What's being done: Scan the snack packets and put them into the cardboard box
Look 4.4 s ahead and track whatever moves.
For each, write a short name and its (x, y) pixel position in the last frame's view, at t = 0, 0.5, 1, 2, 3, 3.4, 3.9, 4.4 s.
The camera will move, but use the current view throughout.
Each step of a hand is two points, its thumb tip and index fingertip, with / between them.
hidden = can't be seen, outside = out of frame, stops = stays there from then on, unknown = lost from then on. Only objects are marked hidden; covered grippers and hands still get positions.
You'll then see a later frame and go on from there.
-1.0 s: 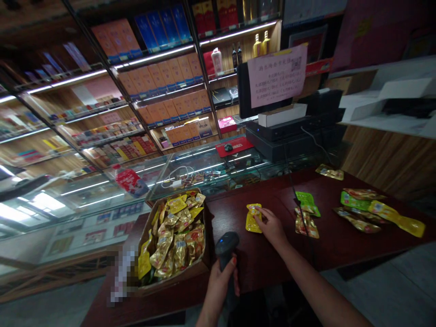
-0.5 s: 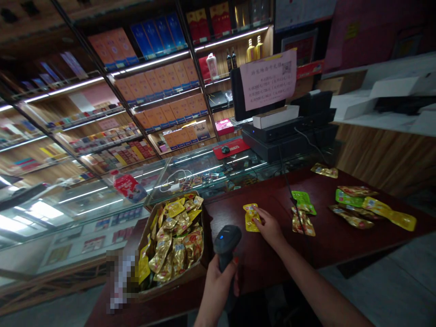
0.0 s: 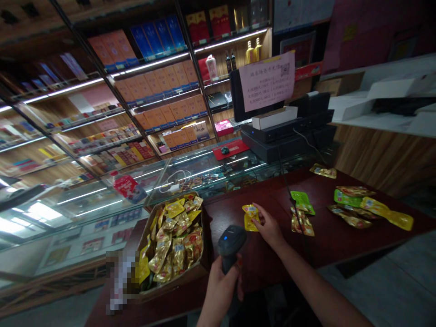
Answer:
black handheld barcode scanner: (232, 244) (233, 243) (234, 240) (217, 251) (218, 250) (218, 250) (219, 250) (223, 252)
yellow snack packet: (251, 217) (250, 218) (250, 217) (189, 212) (170, 233) stops
green snack packet: (302, 203) (302, 203) (302, 203) (302, 203) (295, 197) (250, 210) (249, 224) (244, 228)
left hand: (243, 260)/(240, 259) (243, 259)/(241, 257) (246, 255)/(244, 258) (225, 259)/(229, 260) (226, 260)/(228, 259) (226, 260)/(228, 260) (226, 260)/(228, 260) (233, 263)/(233, 262)
right hand: (254, 219)/(253, 204) (253, 220)/(252, 205) (254, 220)/(252, 205) (188, 210)/(188, 199) (294, 198)/(302, 194) (248, 206)/(253, 195) (256, 223)/(242, 214) (249, 230)/(238, 215)

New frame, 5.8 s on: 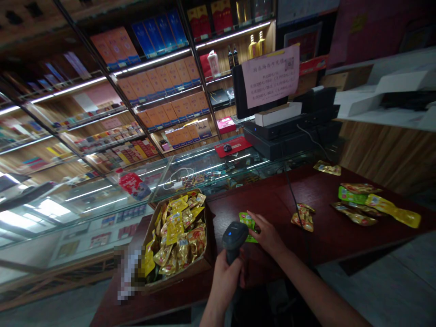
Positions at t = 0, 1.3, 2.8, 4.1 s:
black handheld barcode scanner: (234, 239) (238, 239) (231, 240) (225, 243)
green snack packet: (249, 226) (249, 225) (161, 242) (161, 242)
gold and red foil snack packet: (303, 216) (303, 216) (303, 216) (256, 219)
left hand: (245, 257)/(243, 254) (245, 258)/(245, 255) (231, 250)/(234, 250) (234, 252)/(234, 253)
right hand: (250, 228)/(245, 211) (251, 229)/(247, 213) (174, 228)/(176, 216) (258, 223)/(257, 208)

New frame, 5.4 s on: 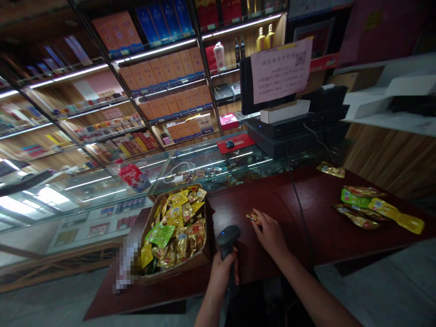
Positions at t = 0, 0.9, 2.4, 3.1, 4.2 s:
black handheld barcode scanner: (228, 240) (232, 238) (236, 237) (240, 239) (238, 244)
gold and red foil snack packet: (254, 218) (267, 216) (261, 228) stops
left hand: (236, 252)/(235, 252) (242, 254)/(240, 251) (246, 256)/(243, 253) (248, 260)/(247, 256) (243, 266)/(244, 261)
right hand: (254, 222)/(252, 211) (266, 218)/(274, 202) (260, 227)/(257, 213) stops

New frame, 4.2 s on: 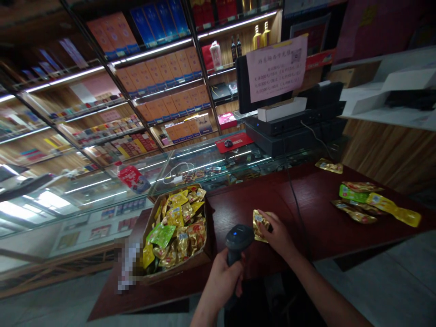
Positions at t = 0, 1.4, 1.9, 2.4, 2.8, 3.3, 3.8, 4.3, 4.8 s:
gold and red foil snack packet: (262, 225) (191, 193) hidden hidden hidden hidden hidden hidden hidden
gold foil snack packet: (329, 166) (329, 166) (323, 164) (264, 205) (256, 221) (257, 235) (258, 226) (258, 222) (258, 221)
left hand: (243, 263)/(244, 259) (241, 255)/(239, 254) (242, 253)/(239, 255) unknown
right hand: (261, 223)/(257, 210) (296, 197)/(311, 187) (316, 168)/(327, 163) (269, 210)/(262, 201) (263, 220)/(256, 212) (259, 238)/(250, 222) (260, 223)/(254, 214) (258, 226)/(254, 213) (258, 227)/(254, 214)

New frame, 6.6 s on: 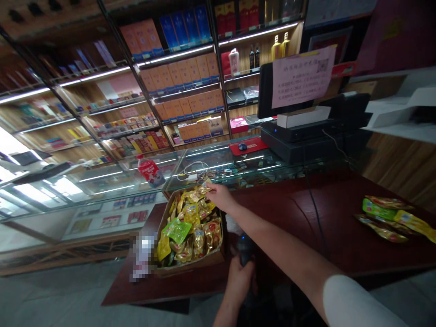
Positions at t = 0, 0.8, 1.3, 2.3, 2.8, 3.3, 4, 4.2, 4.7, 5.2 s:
black handheld barcode scanner: (245, 247) (249, 242) (248, 242) (250, 243) (255, 240) (255, 238) (260, 238) (259, 238) (254, 237) (249, 243)
gold foil snack packet: (383, 229) (383, 229) (336, 217) (274, 224) (274, 225) (274, 224) (275, 224) (275, 223) (274, 224) (261, 208)
left hand: (256, 259)/(254, 259) (260, 256)/(255, 256) (258, 256)/(254, 256) (260, 259)/(256, 259) (265, 257)/(261, 256) (264, 257)/(261, 254) (268, 259)/(265, 256) (266, 260)/(264, 257) (262, 258)/(260, 254) (259, 256)/(256, 255)
right hand: (205, 195)/(203, 186) (309, 220)/(325, 212) (309, 226)/(321, 217) (273, 226)/(269, 214) (272, 229)/(268, 215) (274, 230)/(267, 214) (274, 229)/(267, 214) (274, 230)/(267, 215) (274, 228)/(268, 213) (264, 213)/(263, 199)

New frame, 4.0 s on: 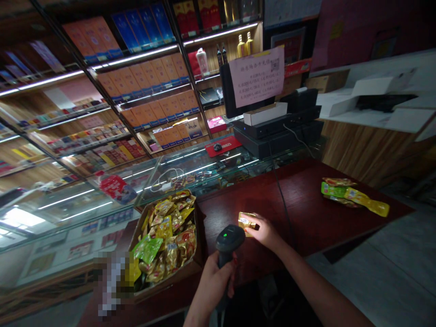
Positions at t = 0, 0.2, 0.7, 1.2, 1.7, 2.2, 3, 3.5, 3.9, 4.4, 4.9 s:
black handheld barcode scanner: (230, 242) (230, 241) (227, 241) (224, 247) (221, 264) (220, 258) (225, 245) (225, 245) (225, 246) (222, 246) (222, 241)
gold foil snack packet: (248, 223) (247, 222) (247, 223) (231, 211) (141, 225) hidden hidden hidden hidden hidden hidden
green snack packet: (334, 191) (334, 191) (334, 191) (334, 191) (334, 191) (334, 191) (328, 191) (270, 199) (255, 200) (245, 226) (244, 233)
gold foil snack packet: hidden hidden hidden hidden hidden hidden (340, 206) (294, 209) (286, 213) stops
right hand: (248, 228)/(241, 214) (248, 228)/(241, 215) (248, 226)/(242, 213) (236, 214)/(236, 200) (149, 227)/(146, 212) (186, 215)/(186, 206) (295, 198)/(309, 193) (269, 204)/(269, 191) (255, 205)/(253, 195) (245, 222)/(241, 211) (241, 227)/(238, 217)

